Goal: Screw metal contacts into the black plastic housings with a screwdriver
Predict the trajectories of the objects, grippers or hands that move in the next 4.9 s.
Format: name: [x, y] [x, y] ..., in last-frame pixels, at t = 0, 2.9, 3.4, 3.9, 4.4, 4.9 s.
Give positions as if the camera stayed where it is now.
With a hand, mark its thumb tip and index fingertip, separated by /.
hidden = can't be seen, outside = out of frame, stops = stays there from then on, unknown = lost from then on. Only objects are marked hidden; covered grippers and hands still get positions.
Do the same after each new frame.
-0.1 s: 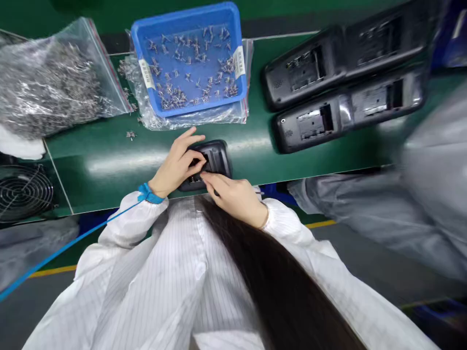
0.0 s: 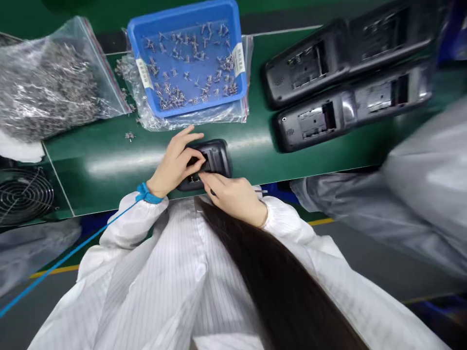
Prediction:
black plastic housing: [204, 165] [208, 164] outside outside stops
black plastic housing: [315, 121] [315, 121] [315, 121] [317, 110] [193, 184] [196, 164]
black-handled screwdriver: hidden hidden [229, 159] [226, 154] [222, 147] [216, 137]
left hand: [203, 161]/[201, 159] [216, 200]/[215, 173] outside unknown

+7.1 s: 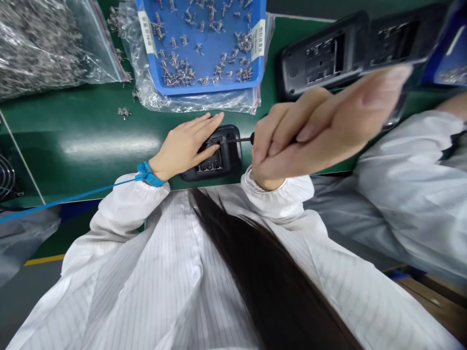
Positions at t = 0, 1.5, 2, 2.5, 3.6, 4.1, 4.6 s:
black plastic housing: [212, 154] [208, 155] outside outside stops
black-handled screwdriver: [250, 139] [275, 173] [224, 154] [227, 155] hidden hidden hidden
left hand: [218, 149]/[224, 117] [218, 189]/[219, 151] outside outside unknown
right hand: [381, 72]/[254, 106] [246, 197]/[251, 205] [224, 157]/[227, 165] [228, 153]/[230, 166] [245, 147]/[239, 153] unknown

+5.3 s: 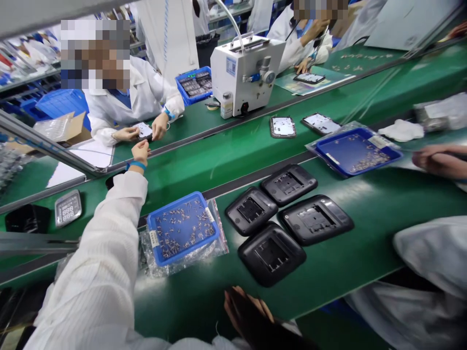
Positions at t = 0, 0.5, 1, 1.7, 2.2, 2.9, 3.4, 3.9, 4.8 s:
black plastic housing: [271, 254] [275, 258] [207, 332] [187, 318] [184, 321] [206, 310] stops
black-handled screwdriver: hidden hidden [207, 287] [217, 234] [207, 320] hidden hidden hidden hidden
left hand: [148, 141]/[149, 140] [198, 341]/[209, 338] [197, 327]/[193, 294] [174, 295]/[176, 282] [185, 331]/[189, 324] [203, 312]/[202, 311] [205, 302]/[201, 299] stops
right hand: [229, 303]/[222, 285] [274, 278]/[273, 261] [193, 287]/[190, 278] [184, 234]/[185, 232] [193, 321]/[193, 311] [214, 340]/[208, 326] [211, 336]/[207, 321] [212, 334]/[207, 323] [211, 335]/[206, 325]

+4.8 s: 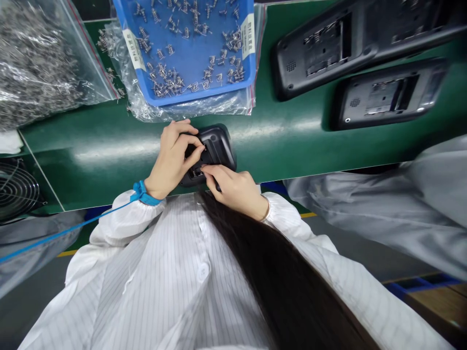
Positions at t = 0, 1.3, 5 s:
black plastic housing: [208, 156] [207, 153] outside
right hand: [209, 176]/[201, 169] [205, 175]/[201, 169] [310, 121]/[300, 118]

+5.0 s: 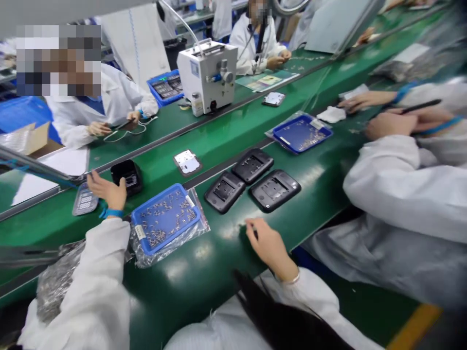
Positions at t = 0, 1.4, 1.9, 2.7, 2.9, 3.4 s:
black plastic housing: [275, 191] [187, 274] [180, 280] [190, 274] stops
black-handled screwdriver: hidden hidden [206, 288] [197, 284] [193, 282] [184, 278]
right hand: [248, 227]/[246, 224] [181, 206]/[183, 205] [196, 282]/[197, 281] [198, 291]/[193, 284] [197, 291]/[193, 283] [193, 275]/[204, 287]

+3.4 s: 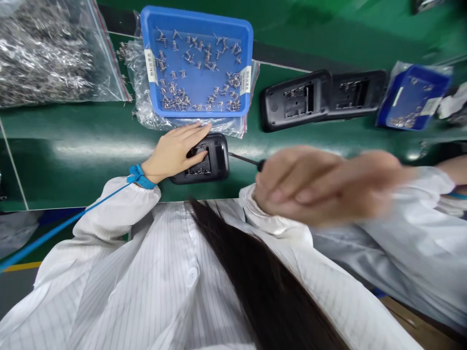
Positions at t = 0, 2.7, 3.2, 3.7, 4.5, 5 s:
black plastic housing: [200, 158] [199, 160] [183, 188] [155, 95] outside outside
black plastic housing: [296, 100] [296, 100] [296, 100] [296, 100] [296, 100] [250, 159]
black-handled screwdriver: [257, 164] [204, 170] [248, 165] [244, 164] [246, 151] [262, 202]
left hand: [205, 153]/[212, 126] [199, 151]/[209, 125] [176, 208]/[189, 207] unknown
right hand: [388, 178]/[289, 190] [169, 222]/[193, 211] [238, 152]/[239, 164] [226, 148]/[228, 162] [237, 138]/[237, 146] [230, 175]/[236, 155]

